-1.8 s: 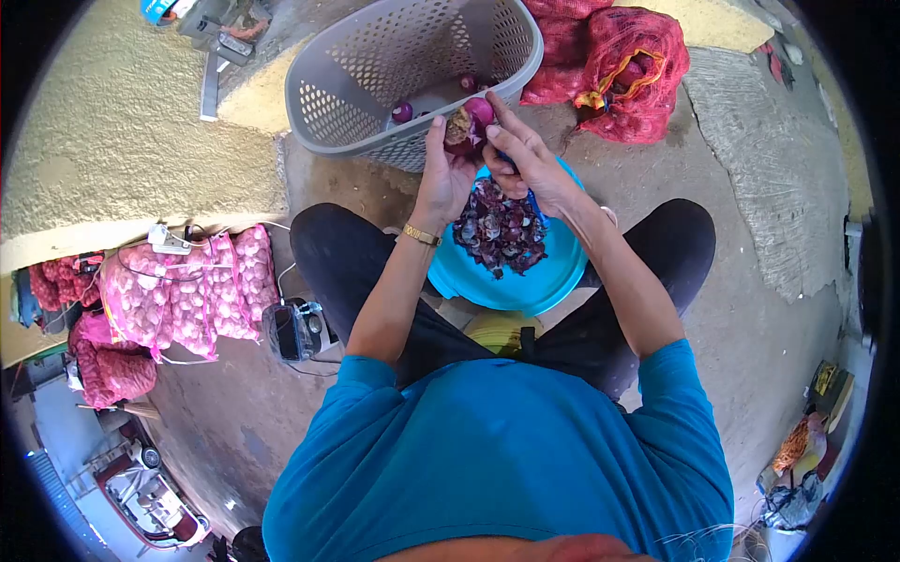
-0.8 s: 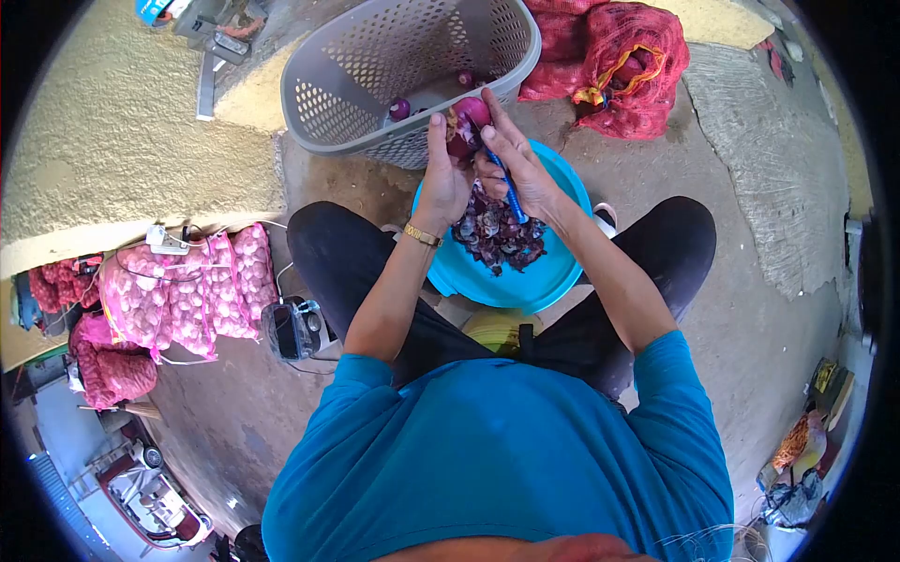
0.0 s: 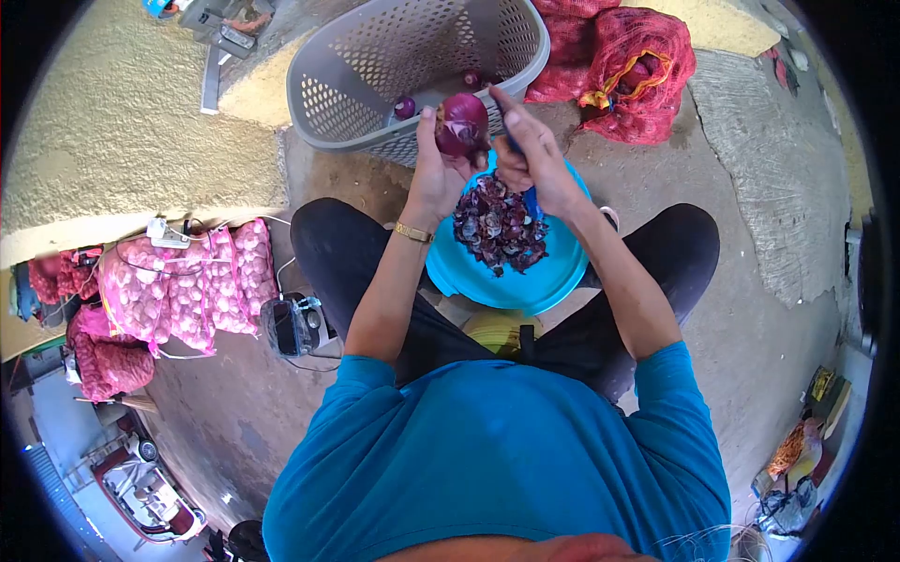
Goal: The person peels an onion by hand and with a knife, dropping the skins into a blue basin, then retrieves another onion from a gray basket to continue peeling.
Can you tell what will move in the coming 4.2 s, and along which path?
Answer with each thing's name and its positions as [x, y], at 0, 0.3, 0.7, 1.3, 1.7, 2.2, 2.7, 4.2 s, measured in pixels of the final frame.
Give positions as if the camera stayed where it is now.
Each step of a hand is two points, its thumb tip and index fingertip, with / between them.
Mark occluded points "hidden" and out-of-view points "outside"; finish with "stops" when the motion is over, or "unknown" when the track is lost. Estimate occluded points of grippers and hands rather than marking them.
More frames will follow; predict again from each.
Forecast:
red onion: [461, 124] [460, 124] [475, 136] [477, 144] [478, 146] [483, 147] [480, 152] [484, 163]
blue-handled knife: [516, 152] [515, 130] [523, 129] [519, 133] [514, 135] [524, 126] [512, 142] [515, 151]
left hand: [425, 110]/[467, 110] [424, 109]/[472, 117] [448, 113]/[488, 137] [462, 120]/[494, 133] [464, 121]/[491, 137] [467, 123]/[498, 139] [463, 125]/[492, 144] [471, 133]/[498, 155]
right hand: [508, 118]/[489, 96] [486, 134]/[496, 91] [498, 141]/[498, 114] [500, 148]/[511, 139] [500, 146]/[513, 143] [503, 130]/[510, 131] [502, 149]/[495, 129] [505, 163]/[501, 139]

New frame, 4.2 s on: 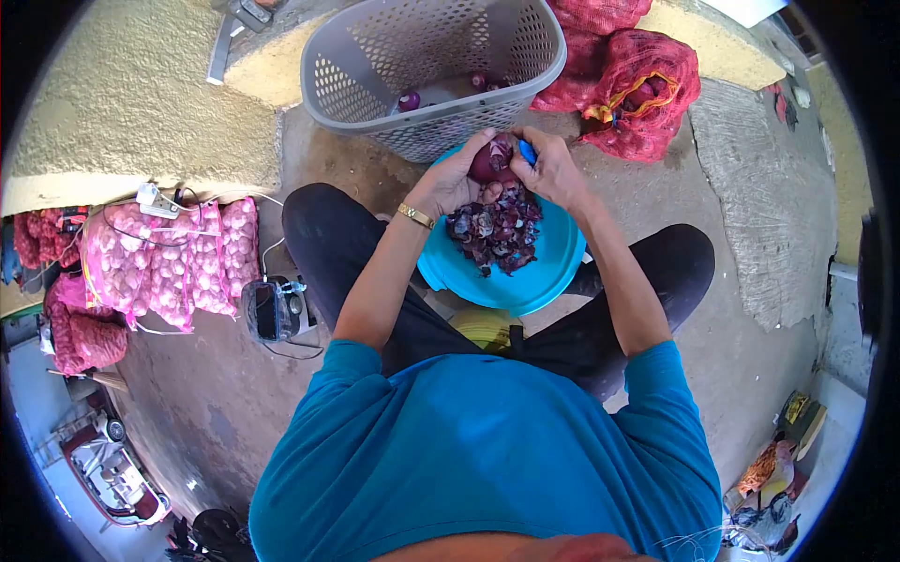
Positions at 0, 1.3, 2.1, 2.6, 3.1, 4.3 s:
red onion: [494, 159] [495, 154] [496, 161] [464, 126] [502, 133] [513, 146]
blue-handled knife: [526, 150] [529, 147] [529, 147] [535, 167] [541, 144] [552, 155]
left hand: [486, 128]/[507, 152] [485, 129]/[495, 129] [510, 175]/[506, 143] [483, 149]/[464, 104] [508, 158]/[503, 116] [484, 165]/[497, 154]
right hand: [515, 160]/[513, 137] [514, 147]/[517, 136] [518, 151]/[514, 140] [514, 168]/[518, 167] [511, 124]/[504, 122] [524, 139]/[516, 133]

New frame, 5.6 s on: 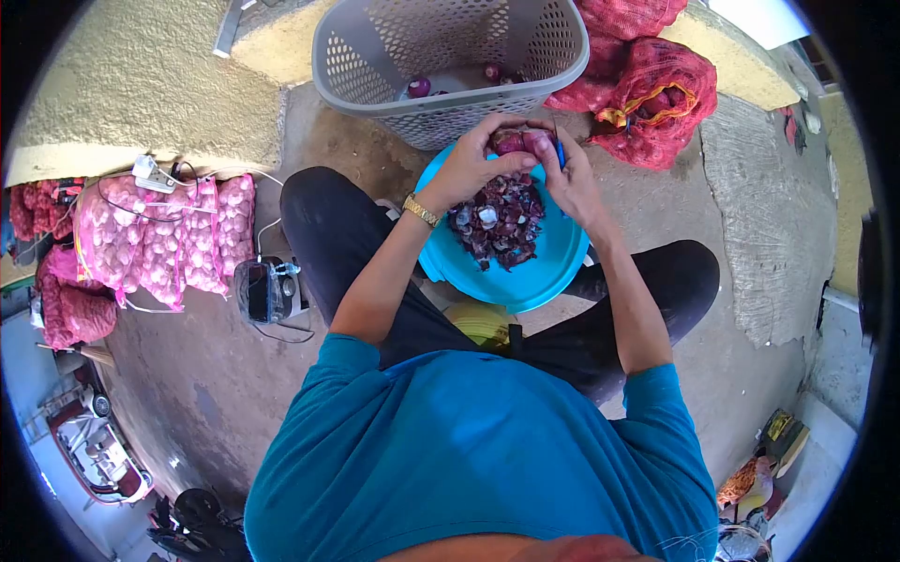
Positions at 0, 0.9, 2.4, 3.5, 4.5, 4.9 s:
red onion: [520, 142] [510, 136] [564, 151] [529, 148] [494, 148] [518, 159]
blue-handled knife: [560, 153] [568, 149] [581, 160] [571, 160] [555, 177] [557, 157]
left hand: [527, 161]/[529, 125] [509, 152]/[511, 111] [490, 167]/[486, 176] [507, 148]/[508, 129] [478, 129]/[506, 125] [503, 137]/[525, 127]
right hand: [532, 142]/[529, 128] [555, 119]/[539, 113] [561, 125]/[553, 137] [536, 142]/[539, 130] [541, 157]/[538, 159] [510, 183]/[558, 156]

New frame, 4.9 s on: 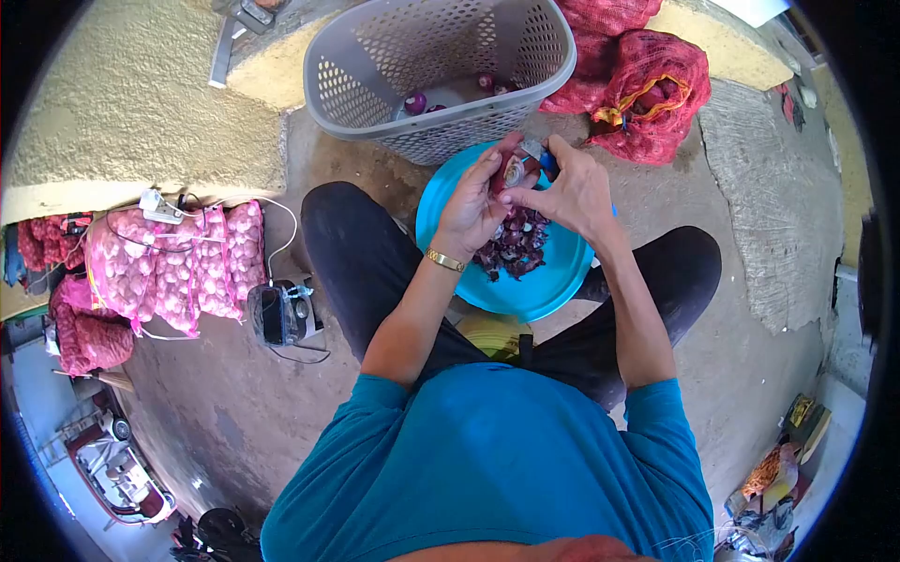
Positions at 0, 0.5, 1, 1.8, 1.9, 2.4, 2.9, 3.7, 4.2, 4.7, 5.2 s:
blue-handled knife: [550, 166] [549, 171] [544, 177] [544, 178] [542, 178] [540, 183] [536, 185] [551, 175] [529, 194] stops
left hand: [494, 151]/[516, 138] [508, 163]/[529, 141] [500, 164]/[517, 142] [500, 162]/[516, 138] [500, 160]/[516, 137] [497, 159]/[509, 138] [495, 158]/[506, 137] [489, 155]/[496, 132] [480, 148]/[491, 124] [488, 150]/[498, 122] [491, 152]/[497, 121]
right hand: [505, 196]/[552, 164] [504, 206]/[550, 170] [496, 204]/[538, 174] [496, 199]/[534, 166] [495, 196]/[531, 164] [493, 199]/[537, 177] [489, 199]/[530, 179] [539, 172]/[543, 166] [523, 199]/[521, 156] [519, 196]/[518, 154] [515, 193]/[515, 152]

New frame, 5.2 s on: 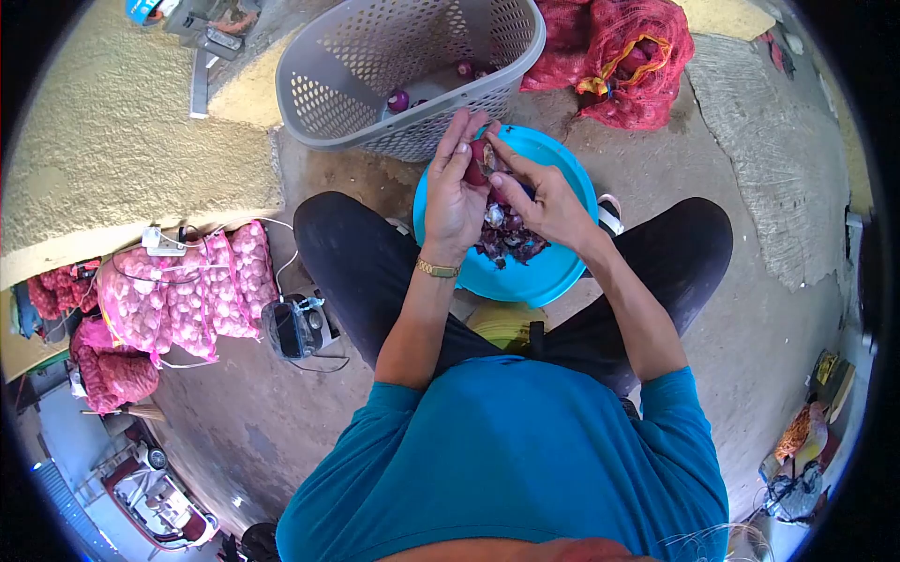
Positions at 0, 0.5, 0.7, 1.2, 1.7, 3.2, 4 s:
red onion: [481, 162] [481, 159] [481, 161] [481, 168] [484, 149] stops
blue-handled knife: [517, 181] [517, 177] [517, 170] [520, 175] [517, 162] [519, 154] [523, 161]
left hand: [465, 144]/[467, 111] [465, 145]/[462, 108] [465, 145]/[464, 110] [471, 151]/[479, 123] [461, 141]/[487, 118] [464, 145]/[476, 115] [470, 152]/[478, 123]
right hand: [496, 182]/[491, 139] [492, 170]/[488, 133] [494, 168]/[485, 137] [495, 178]/[487, 143] [500, 165]/[502, 124] [520, 148]/[514, 143] [492, 167]/[520, 143]

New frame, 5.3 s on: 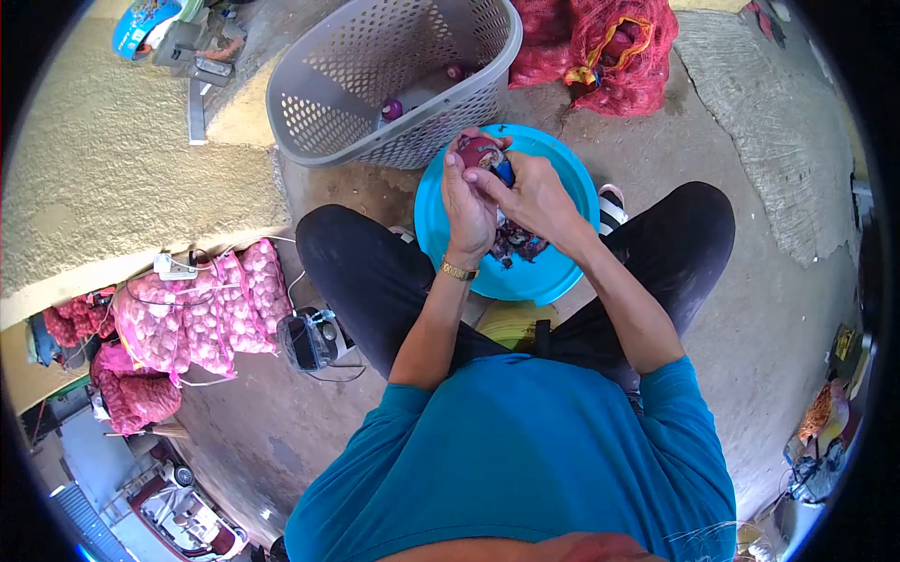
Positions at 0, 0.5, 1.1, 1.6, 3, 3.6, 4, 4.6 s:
red onion: [480, 153] [480, 152] [458, 150] [480, 162] [459, 149] [464, 148] stops
blue-handled knife: [503, 171] [508, 169] [520, 165] [513, 156] [496, 182] stops
left hand: [445, 153]/[478, 132] [439, 153]/[478, 131] [417, 150]/[454, 125] [445, 148]/[492, 140] [432, 148]/[460, 124] [439, 150]/[470, 131] [439, 153]/[468, 131] [445, 155]/[464, 137]
right hand: [471, 176]/[494, 167] [476, 172]/[499, 167] [486, 178]/[489, 147] [486, 164]/[485, 153] [473, 184]/[466, 142] [471, 181]/[464, 146] [472, 181]/[461, 153] [475, 182]/[465, 157]

